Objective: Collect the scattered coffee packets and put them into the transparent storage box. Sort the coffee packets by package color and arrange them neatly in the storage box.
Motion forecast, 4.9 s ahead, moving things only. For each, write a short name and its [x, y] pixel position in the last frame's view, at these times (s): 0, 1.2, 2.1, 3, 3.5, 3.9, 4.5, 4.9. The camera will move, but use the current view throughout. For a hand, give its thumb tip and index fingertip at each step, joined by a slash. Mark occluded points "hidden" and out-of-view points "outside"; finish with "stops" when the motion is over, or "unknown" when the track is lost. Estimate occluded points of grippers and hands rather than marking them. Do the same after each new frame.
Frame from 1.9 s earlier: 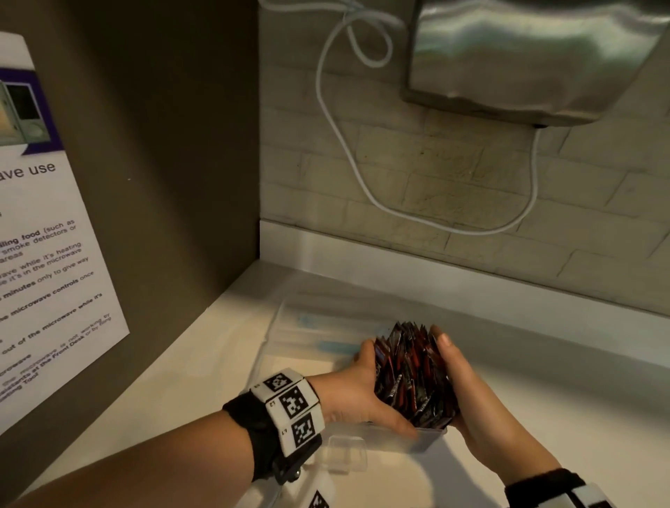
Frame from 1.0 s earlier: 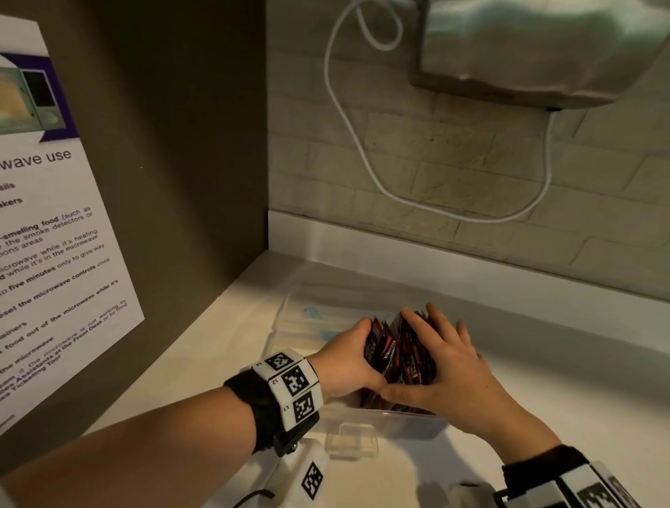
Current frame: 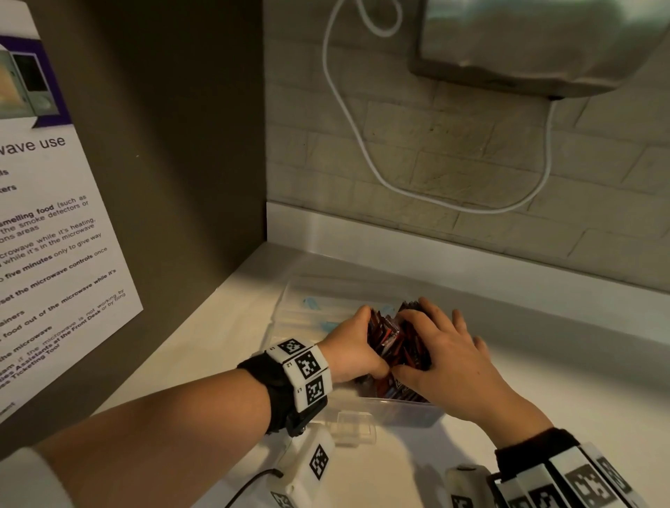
small bunch of red coffee packets: [383, 335] [386, 342] [369, 352] [359, 349] [324, 323] [279, 320] [280, 306] [267, 320]
left hand: [386, 372]/[387, 327] [399, 368]/[405, 336] [375, 356]/[391, 338] [365, 352]/[377, 333] [331, 326]/[344, 308] [304, 306]/[306, 306] [313, 288]/[313, 290] [290, 279]/[270, 253]
right hand: [388, 363]/[393, 308] [391, 364]/[392, 317] [387, 363]/[390, 310] [379, 372]/[385, 309] [381, 310]/[399, 262] [254, 377]/[285, 332] [283, 342]/[284, 295] [260, 359]/[283, 320]

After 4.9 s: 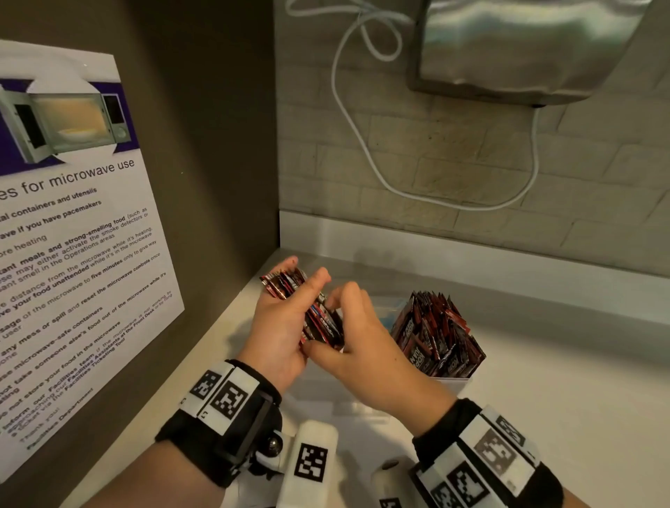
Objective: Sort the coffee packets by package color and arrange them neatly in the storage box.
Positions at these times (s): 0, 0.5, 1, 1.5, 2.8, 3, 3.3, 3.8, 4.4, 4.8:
small bunch of red coffee packets: [306, 308] [299, 308] [280, 296] [285, 295] [271, 307] [264, 318] [279, 322] [280, 327] [257, 318] [264, 293]
Kopi Juan coffee packet: hidden hidden [283, 289] [295, 289] [327, 294] [315, 311] [314, 313] [315, 311] [310, 315] [310, 315]
Kopi Juan coffee packet: hidden hidden hidden hidden [281, 307] [273, 316] [288, 322] [289, 327] [266, 317] [281, 290]
left hand: [325, 271]/[301, 252] [315, 278]/[285, 250] [302, 288]/[316, 276] [305, 281]/[304, 267] [300, 311]/[305, 292] [290, 315]/[291, 300] [297, 333]/[300, 323] [298, 338]/[300, 330] [283, 316]/[278, 313] [294, 285]/[296, 279]
right hand: [303, 341]/[320, 307] [289, 365]/[326, 325] [286, 322]/[303, 320] [325, 293]/[327, 293] [339, 294]/[334, 290] [329, 312]/[329, 308] [325, 315]/[329, 315] [308, 306]/[322, 324] [325, 297]/[342, 306] [280, 313]/[297, 306]

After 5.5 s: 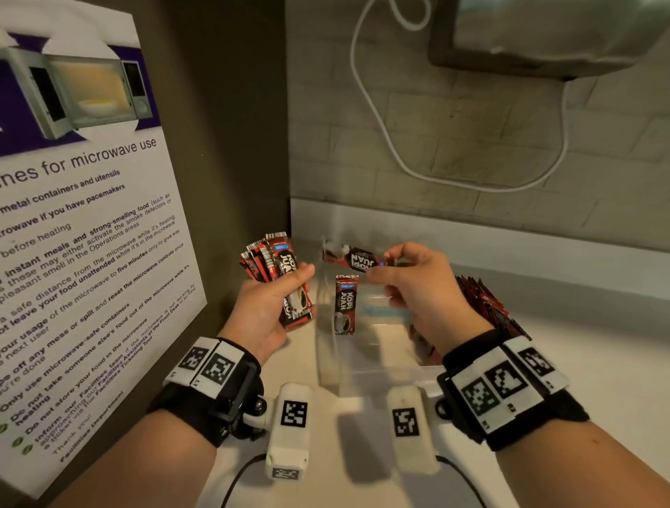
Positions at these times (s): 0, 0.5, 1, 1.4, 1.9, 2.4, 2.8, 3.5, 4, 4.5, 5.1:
small bunch of red coffee packets: [275, 279] [299, 290] [294, 296] [310, 296] [294, 292] [298, 292] [307, 300] [278, 310] [297, 298] [326, 298] [291, 296]
Kopi Juan coffee packet: [354, 258] [365, 278] [353, 309] [345, 306] [345, 305] [344, 306] hidden hidden hidden hidden hidden
Kopi Juan coffee packet: [289, 277] [310, 288] [303, 294] [320, 295] [304, 291] [306, 283] [349, 289] [345, 309] stops
Kopi Juan coffee packet: hidden hidden hidden hidden hidden hidden [314, 303] [285, 309] [304, 297] [332, 297] [296, 294]
left hand: [315, 269]/[306, 266] [335, 286]/[329, 276] [326, 297]/[324, 278] [343, 300]/[342, 282] [329, 291]/[322, 274] [331, 288]/[331, 282] [347, 306]/[340, 289] [310, 301]/[299, 298] [320, 295]/[327, 281] [347, 299]/[353, 281] [318, 286]/[313, 274]
right hand: [364, 277]/[379, 265] [366, 282]/[367, 281] [353, 312]/[359, 307] [342, 316]/[356, 315] [342, 320]/[354, 319] [344, 265]/[351, 269] [344, 273]/[346, 277] [356, 317]/[356, 310] [342, 323]/[358, 318] [343, 327]/[356, 327] [339, 327]/[352, 327]

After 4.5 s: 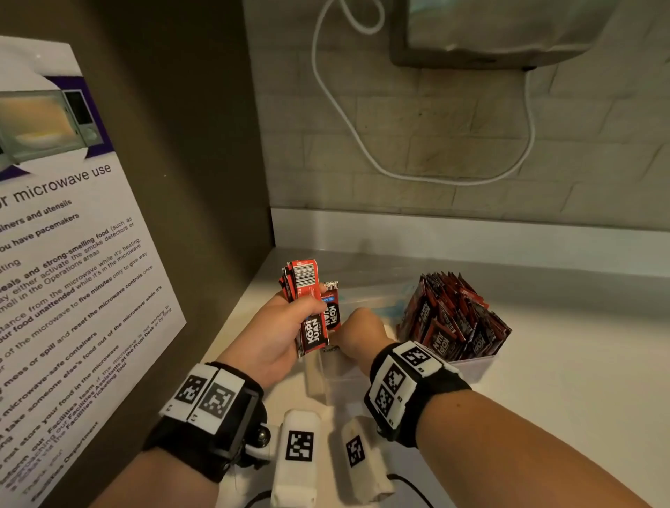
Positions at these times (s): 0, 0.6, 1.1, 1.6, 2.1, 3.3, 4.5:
small bunch of red coffee packets: [304, 307] [269, 308] [291, 315] [270, 303] [249, 286] [289, 324] [290, 318]
Kopi Juan coffee packet: [331, 313] [326, 312] [324, 317] [319, 327] [319, 327] [319, 327] hidden
Kopi Juan coffee packet: [310, 306] [274, 306] [312, 312] [327, 280] [308, 297] [333, 319] [329, 314]
Kopi Juan coffee packet: hidden hidden hidden [275, 298] [257, 281] [296, 321] [298, 315]
left hand: [325, 306]/[329, 287] [295, 296]/[290, 284] [329, 313]/[321, 298] [290, 266]/[304, 281] [291, 263]/[283, 263] [327, 315]/[318, 315] [319, 299]/[315, 307]
right hand: [328, 334]/[340, 333] [324, 334]/[338, 333] [314, 276]/[320, 290] [334, 295]/[336, 279] [329, 332]/[323, 314] [333, 328]/[343, 323] [325, 337]/[346, 331]

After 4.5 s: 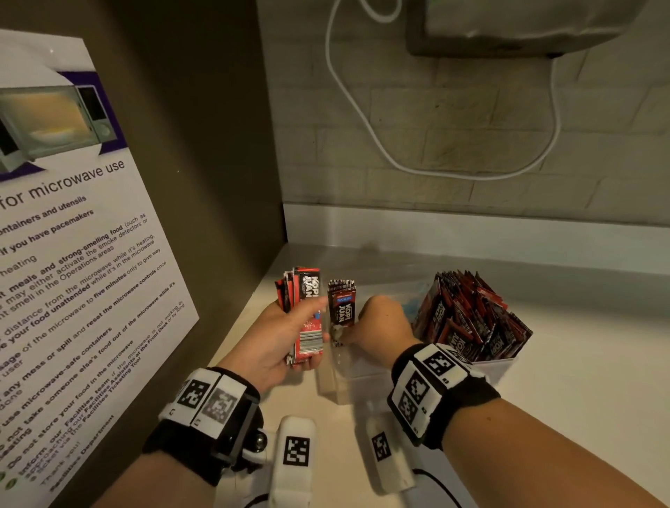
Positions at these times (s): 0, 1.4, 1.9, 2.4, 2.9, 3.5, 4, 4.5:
small bunch of red coffee packets: [301, 315] [284, 287] [294, 316] [316, 338] [320, 338] [300, 328] [282, 303] [280, 291]
Kopi Juan coffee packet: [310, 312] [331, 288] [362, 313] [347, 318] [338, 305] [340, 311] hidden hidden
Kopi Juan coffee packet: hidden [293, 284] [300, 316] [320, 339] [324, 339] [305, 328] [320, 306] [334, 291]
left hand: [331, 296]/[327, 305] [322, 275]/[315, 261] [322, 307]/[318, 298] [346, 331]/[342, 323] [349, 334]/[347, 323] [328, 303]/[325, 306] [319, 284]/[318, 280] [322, 271]/[315, 264]
right hand: [337, 334]/[358, 329] [334, 322]/[337, 311] [360, 332]/[357, 323] [348, 329]/[355, 321] [345, 323]/[345, 328] [339, 336]/[357, 330] [319, 303]/[337, 283] [331, 315]/[331, 303]

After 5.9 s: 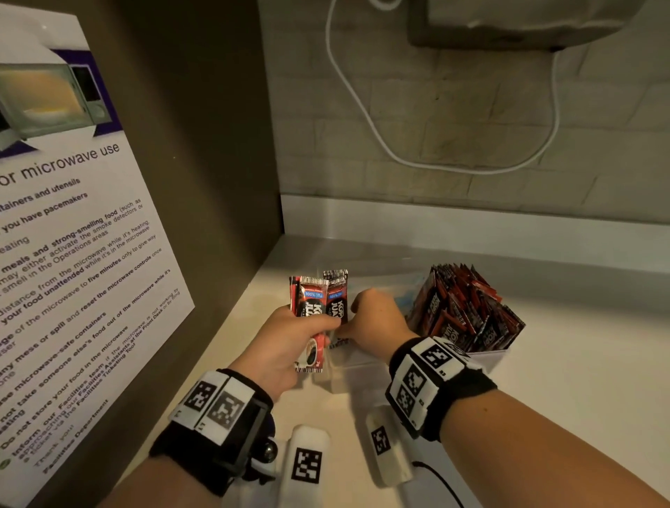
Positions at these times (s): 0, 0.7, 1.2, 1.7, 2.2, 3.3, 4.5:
small bunch of red coffee packets: [308, 323] [322, 324] [286, 310] [290, 288] [288, 315] [326, 319] [273, 297]
Kopi Juan coffee packet: [336, 307] [339, 291] [338, 310] hidden hidden hidden hidden
Kopi Juan coffee packet: [312, 324] [325, 325] [289, 310] [321, 288] [343, 324] hidden [337, 314]
left hand: [339, 323]/[336, 320] [351, 329]/[350, 313] [304, 281]/[309, 290] [327, 270]/[326, 265] [314, 296]/[319, 297] [353, 315]/[352, 311] [288, 272]/[292, 274]
right hand: [336, 331]/[355, 324] [336, 319]/[342, 319] [337, 330]/[361, 322] [320, 300]/[332, 299] [344, 337]/[355, 326] [339, 330]/[348, 336] [357, 282]/[364, 274]

